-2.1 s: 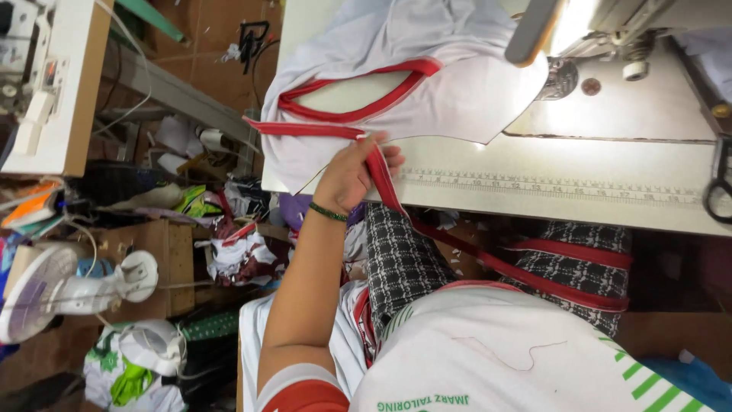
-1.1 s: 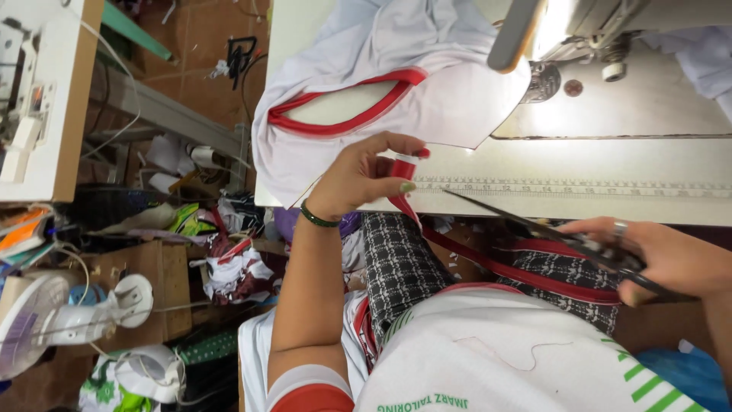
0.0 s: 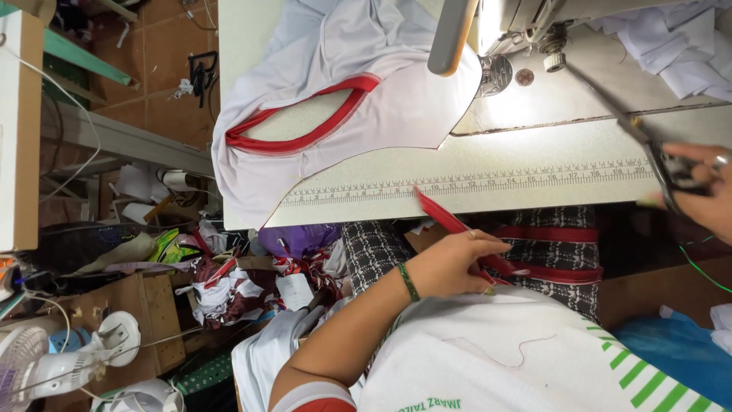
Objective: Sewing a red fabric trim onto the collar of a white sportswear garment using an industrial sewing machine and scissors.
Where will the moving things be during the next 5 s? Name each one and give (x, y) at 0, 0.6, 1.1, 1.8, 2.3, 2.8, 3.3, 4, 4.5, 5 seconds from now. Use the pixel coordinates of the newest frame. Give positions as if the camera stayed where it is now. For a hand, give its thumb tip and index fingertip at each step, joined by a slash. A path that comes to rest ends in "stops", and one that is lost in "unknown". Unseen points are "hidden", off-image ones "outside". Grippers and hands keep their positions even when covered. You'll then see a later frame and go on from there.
red fabric trim strip: (448, 223) (452, 188) (449, 189) (418, 198) (419, 195) (420, 197) (444, 175) (288, 154) (286, 165) (292, 167)
black-handled scissors: (640, 135) (648, 101) (655, 98) stops
left hand: (490, 289)/(510, 252) (459, 148)/(461, 149) (442, 137)/(441, 135) (407, 162)/(408, 156) (411, 160)/(410, 157) (414, 162)/(415, 158) (430, 166)/(430, 159) (246, 212)/(249, 213) (257, 214)/(261, 219) (258, 214)/(261, 221)
right hand: (653, 201)/(664, 150) (722, 150)/(725, 122) outside outside outside outside (449, 186)/(426, 160) (320, 117)/(327, 110) (307, 125)/(318, 120) (318, 130)/(330, 122)

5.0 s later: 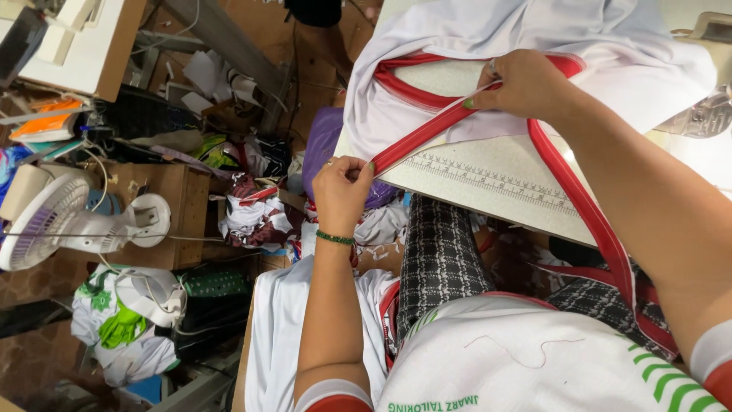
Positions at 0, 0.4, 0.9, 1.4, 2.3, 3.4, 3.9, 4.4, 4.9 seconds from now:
red fabric trim strip: (426, 133) (429, 140) (477, 125) (540, 135) (601, 166) outside (685, 175) (618, 155) (621, 120)
white sports shirt with red collar: (549, 40) (549, 40) (549, 40) (549, 40) (549, 40) (549, 40) (549, 40) (566, 37) (580, 44)
left hand: (368, 167)/(368, 176) (365, 166)/(362, 174) (473, 165)/(478, 132) (485, 164)/(474, 133) (532, 193)/(543, 192) outside (629, 37)/(625, 38) (534, 44)/(530, 50) (497, 11)/(500, 18)
right hand: (471, 104)/(485, 101) (475, 120)/(492, 105) (481, 129)/(492, 118) (609, 151)/(608, 147) (665, 159)/(646, 161) outside (708, 287)/(680, 283) (697, 243)/(681, 244) (719, 206)/(711, 191)

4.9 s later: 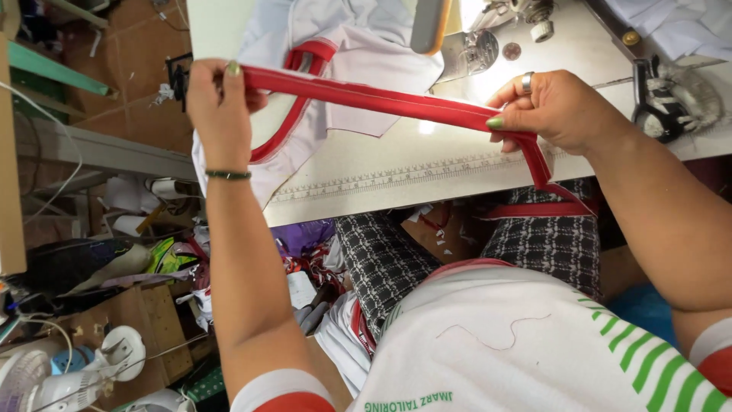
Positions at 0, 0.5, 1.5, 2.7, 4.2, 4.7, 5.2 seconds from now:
red fabric trim strip: (377, 100) (386, 129) (485, 75) (473, 71) (466, 59) (473, 66) (477, 59)
left hand: (231, 69)/(239, 72) (253, 148)/(256, 153) (454, 99)/(473, 80) (465, 80)/(468, 79) (465, 57)/(455, 48) (458, 83)/(462, 69) (466, 84)/(474, 57)
right hand: (491, 127)/(487, 115) (504, 106)/(502, 107) (552, 49)/(557, 61) (485, 72)/(480, 78) outside/(717, 101) unknown

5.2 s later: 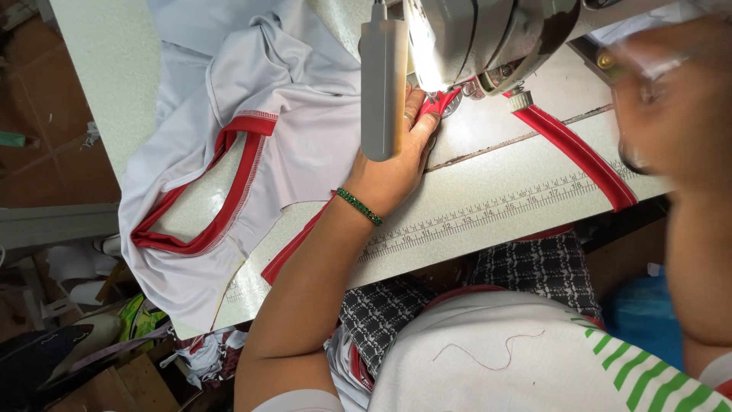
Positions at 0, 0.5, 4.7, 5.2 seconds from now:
red fabric trim strip: (437, 103) (430, 110) (413, 98) (445, 106)
black-handled scissors: (606, 63) (606, 63) (606, 63) (641, 122)
left hand: (429, 132)/(433, 101) (429, 118)/(403, 142) (372, 56)/(387, 54) (277, 32)/(279, 19)
right hand: (627, 59)/(624, 44) (472, 107)/(461, 105) unknown

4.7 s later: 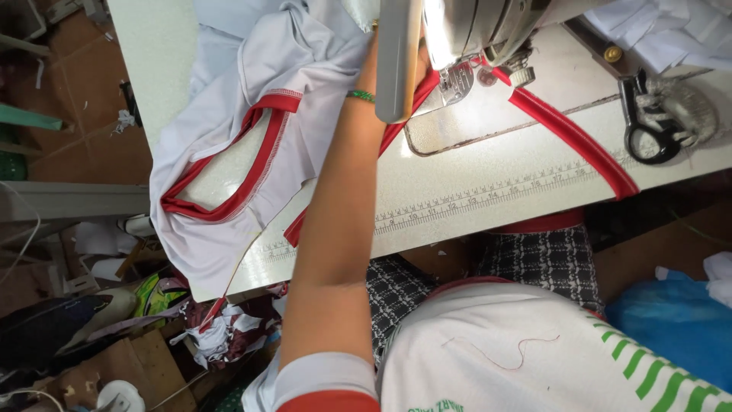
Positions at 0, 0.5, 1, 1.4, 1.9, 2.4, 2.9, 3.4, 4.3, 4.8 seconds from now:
red fabric trim strip: (423, 92) (453, 98) (400, 106) (406, 111) (373, 151) (395, 157) (497, 154) (372, 341) (410, 230) (402, 255)
black-handled scissors: (627, 86) (615, 98) (593, 186) (480, 240) (501, 235) (484, 217) (637, 146) (629, 92) (639, 100) (639, 100)
left hand: (387, 50)/(400, 49) (299, 22)/(301, 10) (361, 164)/(357, 143) (371, 174)/(352, 148) (365, 169)/(347, 133) (379, 193)/(356, 134) (478, 182)/(486, 139) (325, 348)/(312, 365) (416, 81)/(410, 87) (434, 198)/(431, 194)

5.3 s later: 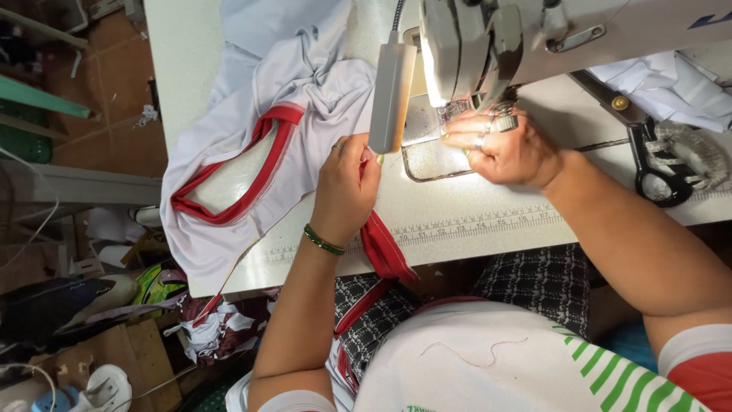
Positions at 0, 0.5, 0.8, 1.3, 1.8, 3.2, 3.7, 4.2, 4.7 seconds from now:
red fabric trim strip: (382, 246) (381, 293) (362, 272) (394, 268) (408, 269) (380, 213) (356, 161) (370, 154) (408, 142)
left hand: (368, 158)/(373, 149) (374, 228)/(371, 211) (332, 261)/(326, 236) (375, 271)/(376, 268) (386, 244)/(397, 249) (336, 173)/(343, 168) (420, 216)/(420, 216) (417, 200)/(407, 203) (430, 177)/(429, 171)
right hand: (469, 146)/(450, 148) (467, 121)/(466, 115) (382, 244)/(374, 234) (424, 218)/(405, 188) (427, 246)/(422, 234) (374, 170)/(381, 173) (421, 206)/(420, 208) (447, 221)/(438, 217) (453, 223)/(437, 217)

